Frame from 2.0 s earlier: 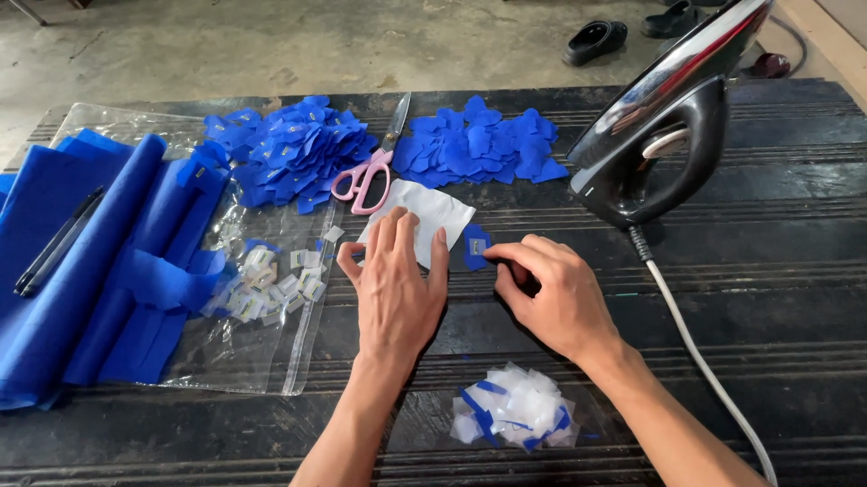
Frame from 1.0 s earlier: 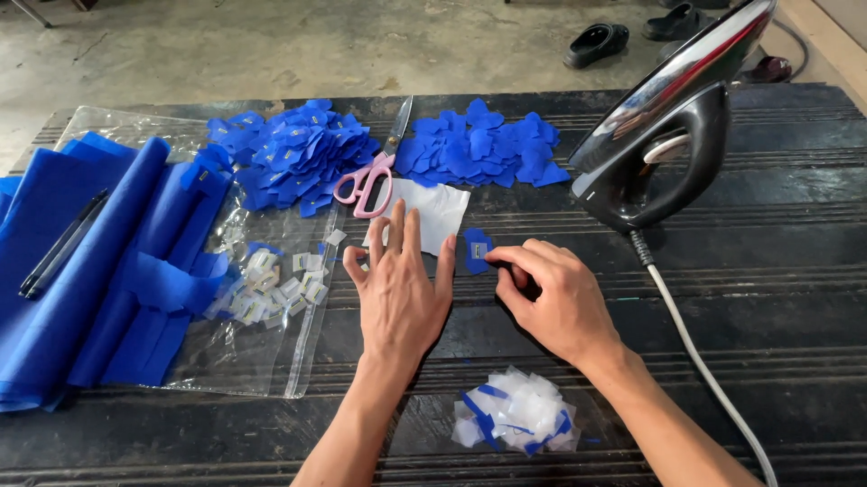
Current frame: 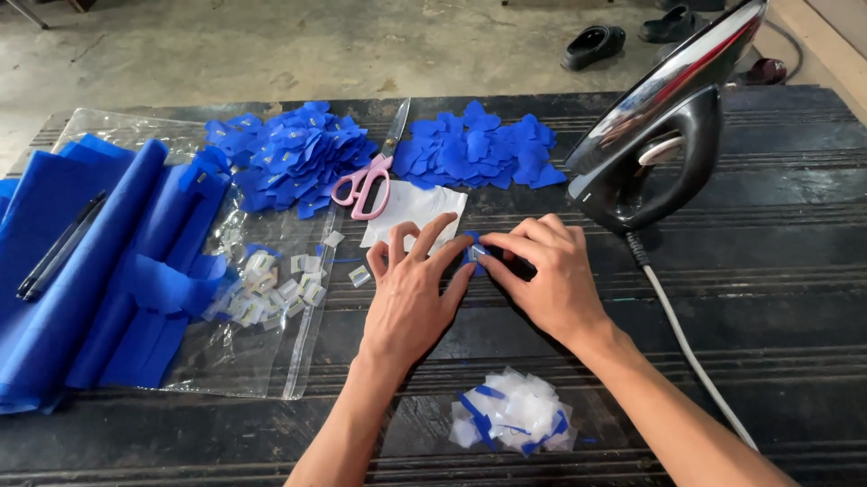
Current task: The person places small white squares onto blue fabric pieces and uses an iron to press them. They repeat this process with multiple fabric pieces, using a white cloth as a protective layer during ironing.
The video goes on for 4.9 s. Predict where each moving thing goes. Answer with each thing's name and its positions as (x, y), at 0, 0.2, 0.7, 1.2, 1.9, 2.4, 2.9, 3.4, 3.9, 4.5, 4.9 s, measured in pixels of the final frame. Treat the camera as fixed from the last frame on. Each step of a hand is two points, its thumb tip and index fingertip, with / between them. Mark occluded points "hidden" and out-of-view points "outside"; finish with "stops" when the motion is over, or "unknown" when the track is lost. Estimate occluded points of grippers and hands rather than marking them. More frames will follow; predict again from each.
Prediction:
small translucent white square: (477, 252) (475, 252) (478, 255) (478, 255) (476, 255) (477, 256) (476, 255) (478, 255) (478, 255) (491, 267) (492, 322)
right hand: (484, 256)/(483, 244) (481, 256)/(482, 244) (485, 251)/(485, 247) (486, 252)/(486, 248) (485, 252)/(484, 248) (486, 252)/(484, 249) (486, 252)/(483, 245) (485, 252)/(480, 245) (484, 251)/(480, 245) (491, 268)/(495, 261) (499, 321)/(496, 311)

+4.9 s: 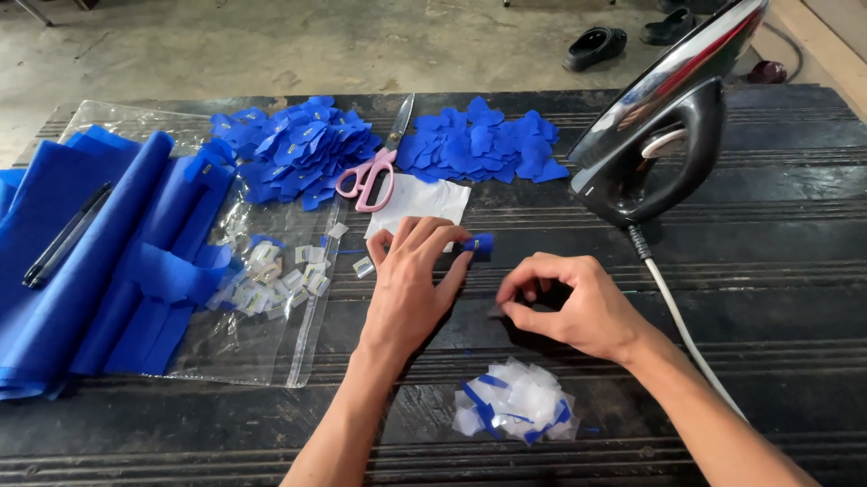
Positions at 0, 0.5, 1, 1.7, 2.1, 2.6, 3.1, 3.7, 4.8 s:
small blue fabric piece: (477, 245) (462, 232) (472, 235) (481, 250) (485, 244) (479, 249) (478, 255) (484, 252) (478, 259)
small translucent white square: (496, 311) (498, 357) (516, 356) stops
left hand: (468, 254)/(468, 242) (460, 253)/(452, 205) (468, 260)/(453, 202) (460, 262)/(461, 206) (474, 251)/(447, 196) (472, 259)/(461, 204) (479, 262)/(472, 214) stops
right hand: (503, 309)/(501, 300) (503, 354)/(492, 357) (495, 252)/(495, 208) (485, 249)/(488, 217) (493, 239)/(494, 215) (485, 253)/(485, 212) (483, 254)/(482, 214) (491, 251)/(487, 218) (483, 259)/(479, 225)

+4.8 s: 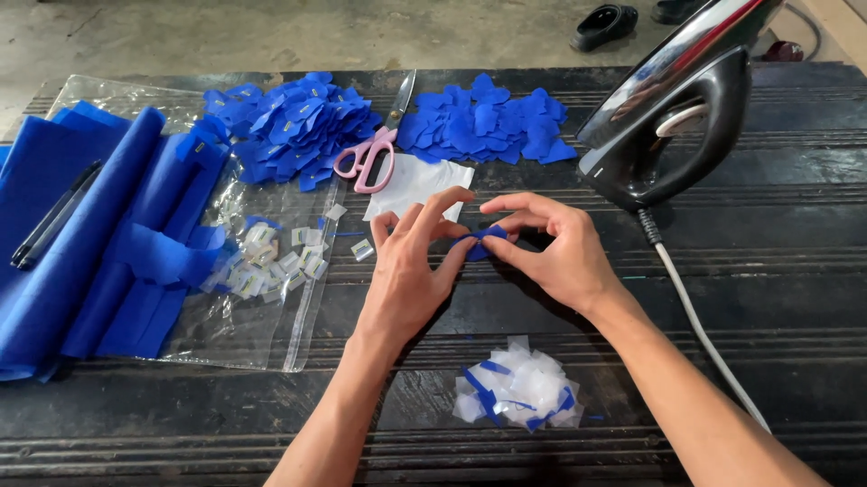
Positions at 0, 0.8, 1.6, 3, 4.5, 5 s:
small blue fabric piece: hidden hidden hidden (467, 131) (492, 228) (489, 230)
left hand: (476, 242)/(471, 193) (465, 229)/(465, 192) (272, 113)/(262, 123) (452, 204)/(452, 198) (442, 209)/(454, 200) (396, 229)/(395, 217)
right hand: (485, 242)/(481, 206) (491, 234)/(485, 205) (502, 220)/(491, 206) (465, 140)/(464, 129) (501, 234)/(497, 227) (502, 225)/(500, 223)

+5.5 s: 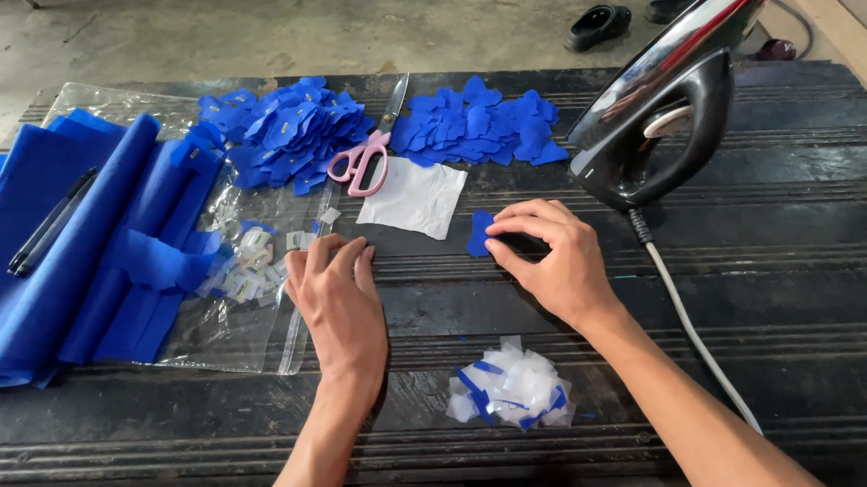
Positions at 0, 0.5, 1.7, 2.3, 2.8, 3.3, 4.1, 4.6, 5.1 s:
small translucent white square: (356, 254) (356, 256) (407, 237) (472, 221) (487, 233) (489, 232) (481, 234) (490, 230) (488, 221)
left hand: (368, 248)/(363, 243) (370, 241)/(348, 231) (403, 238)/(406, 227) (478, 231)/(474, 222) (480, 240)/(484, 231) (483, 237)/(490, 221) (468, 232)/(471, 215) (466, 242)/(467, 226) (466, 246)/(472, 221)
right hand: (488, 240)/(490, 234) (489, 240)/(490, 234) (488, 240)/(491, 235) (491, 229)/(491, 209) (492, 233)/(487, 215) (495, 232)/(492, 218) (484, 243)/(485, 230) (490, 236)/(490, 220) (495, 230)/(493, 218)

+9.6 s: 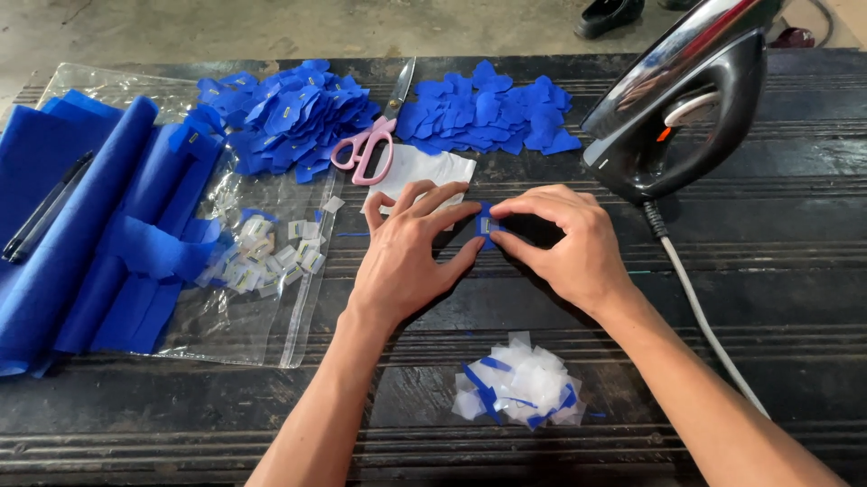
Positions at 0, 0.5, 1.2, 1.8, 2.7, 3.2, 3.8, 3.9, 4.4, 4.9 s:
left hand: (479, 243)/(478, 212) (479, 242)/(475, 213) (479, 242)/(476, 213) (479, 243)/(476, 214) (479, 245)/(477, 229) (479, 244)/(478, 230) (478, 244)/(483, 230) (478, 246)/(483, 230) (477, 245)/(477, 228) (463, 214)/(460, 218)
right hand: (497, 232)/(494, 213) (494, 232)/(493, 213) (495, 233)/(491, 213) (495, 233)/(494, 212) (492, 233)/(492, 211) (495, 233)/(493, 209) (493, 234)/(496, 205) (494, 234)/(495, 205) (493, 235)/(497, 204) (503, 209)/(507, 196)

